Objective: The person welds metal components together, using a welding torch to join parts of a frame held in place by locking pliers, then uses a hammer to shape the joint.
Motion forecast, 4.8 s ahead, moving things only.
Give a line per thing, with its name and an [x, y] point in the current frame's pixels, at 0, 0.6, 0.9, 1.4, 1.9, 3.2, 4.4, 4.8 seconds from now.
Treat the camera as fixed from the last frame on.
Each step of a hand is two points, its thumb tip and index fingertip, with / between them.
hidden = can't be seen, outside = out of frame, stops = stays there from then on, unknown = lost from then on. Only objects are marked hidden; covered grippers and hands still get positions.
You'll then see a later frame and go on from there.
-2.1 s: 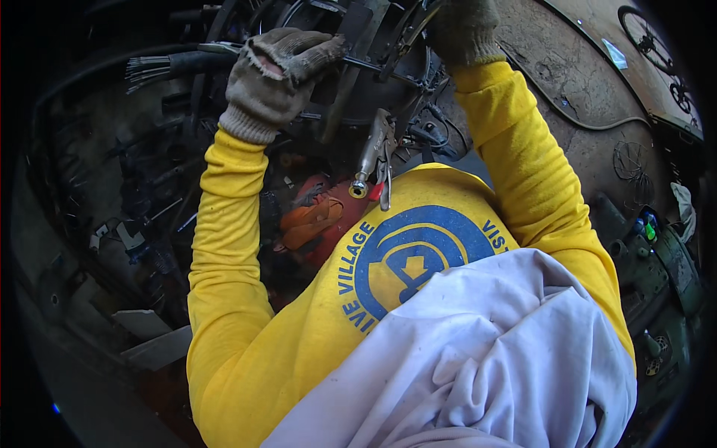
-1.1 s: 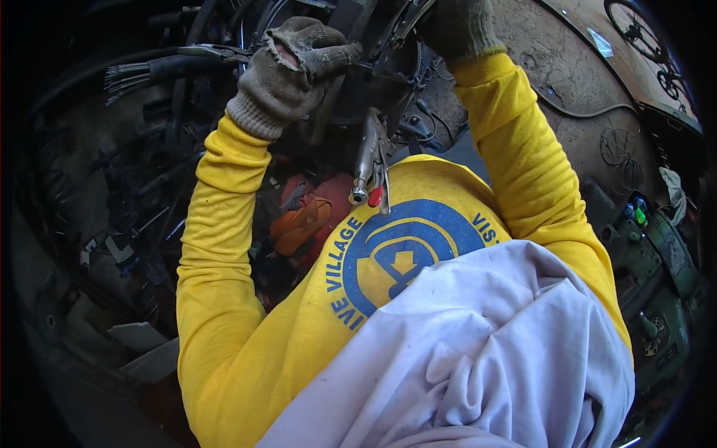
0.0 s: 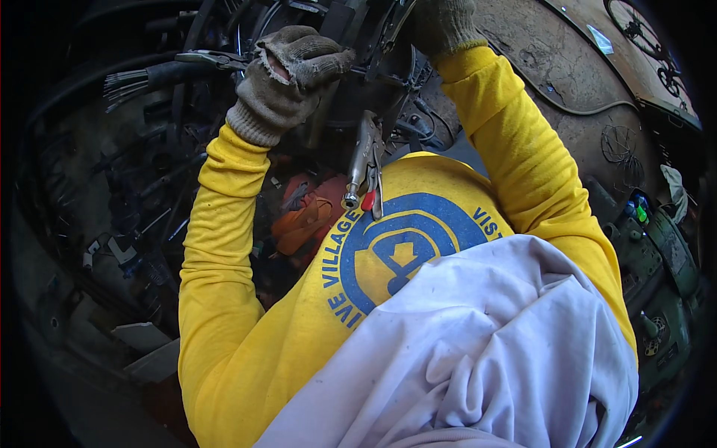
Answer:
yellowish-handled locking pliers: [395, 25] [393, 27] [394, 28] [392, 33] [391, 23] outside [408, 8] [408, 13]
left hand: [331, 75]/[355, 56] [320, 77]/[353, 49] [336, 73]/[353, 48] [339, 67]/[359, 45] [369, 52]/[380, 18] [401, 25]/outside [404, 22]/[420, 5] [406, 29]/[417, 5]

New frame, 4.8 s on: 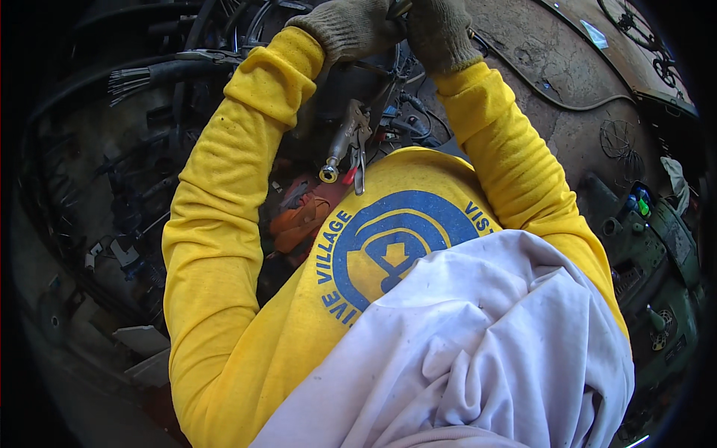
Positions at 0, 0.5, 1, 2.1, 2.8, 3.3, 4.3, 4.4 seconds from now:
yellowish-handled locking pliers: [398, 10] [396, 11] [396, 10] outside outside outside stops
left hand: [396, 25]/[407, 2] [409, 20]/outside [410, 27]/[397, 14] [399, 10]/outside [405, 16]/outside [403, 12]/[389, 1] [410, 6]/outside outside

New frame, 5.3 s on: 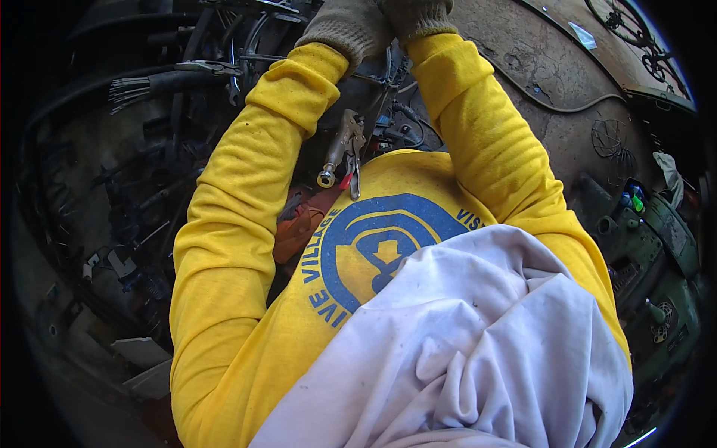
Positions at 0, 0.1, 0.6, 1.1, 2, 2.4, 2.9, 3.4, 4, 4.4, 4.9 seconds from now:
yellowish-handled locking pliers: outside outside outside [383, 1] [368, 25] stops
left hand: [379, 22]/[369, 18] [378, 23]/[367, 18] [386, 5]/[370, 3] [381, 13]/[367, 14] [353, 2]/outside [305, 64]/[313, 40] [305, 68]/[315, 41] [309, 132]/[302, 120] [311, 151]/[304, 143] [344, 196]/[338, 193] [236, 118]/[219, 105]
right hand: outside outside outside outside outside [498, 39]/[481, 34] [494, 79]/[484, 80] [514, 152]/[516, 146] [510, 62]/[511, 69] [509, 50]/[513, 58] outside

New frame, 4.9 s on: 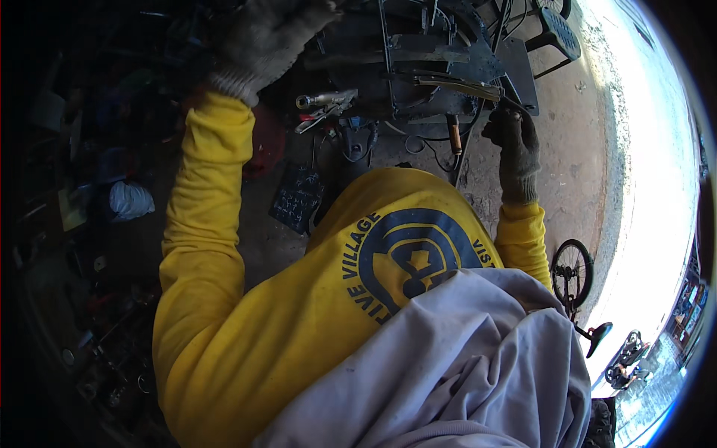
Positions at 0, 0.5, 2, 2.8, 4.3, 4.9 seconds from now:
yellowish-handled locking pliers: [450, 85] [441, 79] [479, 79] [480, 78] [457, 94] [458, 92]
left hand: [326, 10]/outside [461, 35]/[474, 38] [466, 108]/[477, 93] [463, 115]/[484, 100] [443, 109]/[459, 109] [444, 110]/[458, 114]
right hand: [516, 111]/[501, 101] [509, 96]/[493, 104] [506, 88]/[505, 96] [506, 82]/[505, 98] [491, 87]/[518, 101] [503, 88]/[500, 79]

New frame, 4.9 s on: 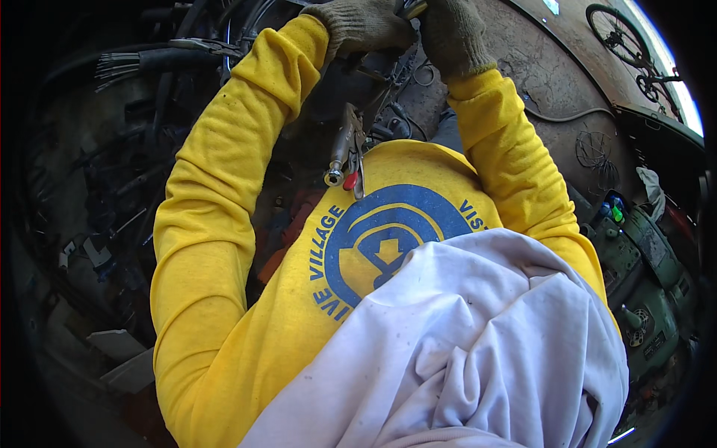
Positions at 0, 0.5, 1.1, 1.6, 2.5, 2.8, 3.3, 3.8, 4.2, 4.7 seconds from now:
yellowish-handled locking pliers: [412, 11] [408, 11] [381, 34] [390, 31] [385, 29] [382, 32] [384, 31] [384, 31] [382, 33] [407, 2]
left hand: [420, 36]/[429, 24] [424, 33]/[406, 30] [303, 64]/[317, 39] [299, 60]/[316, 40] [298, 61]/[320, 40] [298, 62]/[319, 40] [302, 61]/[318, 42] [302, 61]/[318, 38] [303, 63]/[319, 39] [392, 25]/[383, 9]

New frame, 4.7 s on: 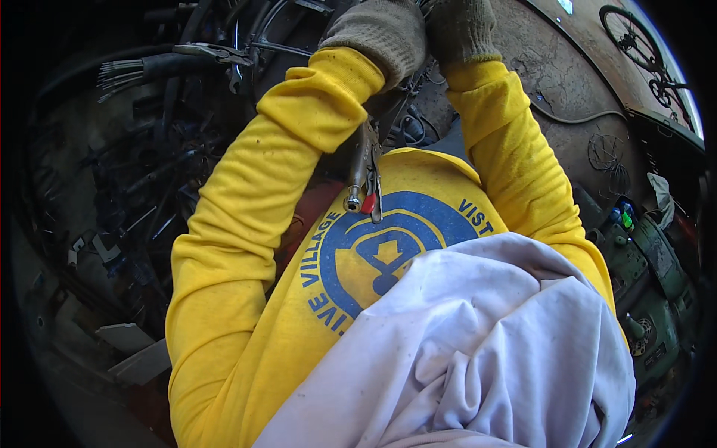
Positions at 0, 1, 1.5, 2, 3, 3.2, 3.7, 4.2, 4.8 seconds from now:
yellowish-handled locking pliers: [425, 7] [420, 0] [413, 20] stops
left hand: [408, 29]/[399, 12] [392, 15]/[378, 7] [284, 92]/[282, 78] [322, 80]/[325, 64] [348, 220]/[338, 210] [380, 232]/[372, 225] [376, 228]/[365, 225] [228, 89]/[223, 85] [250, 65]/[245, 66]
right hand: outside outside [555, 58]/[539, 51] [523, 7]/[511, 6] outside outside outside outside outside

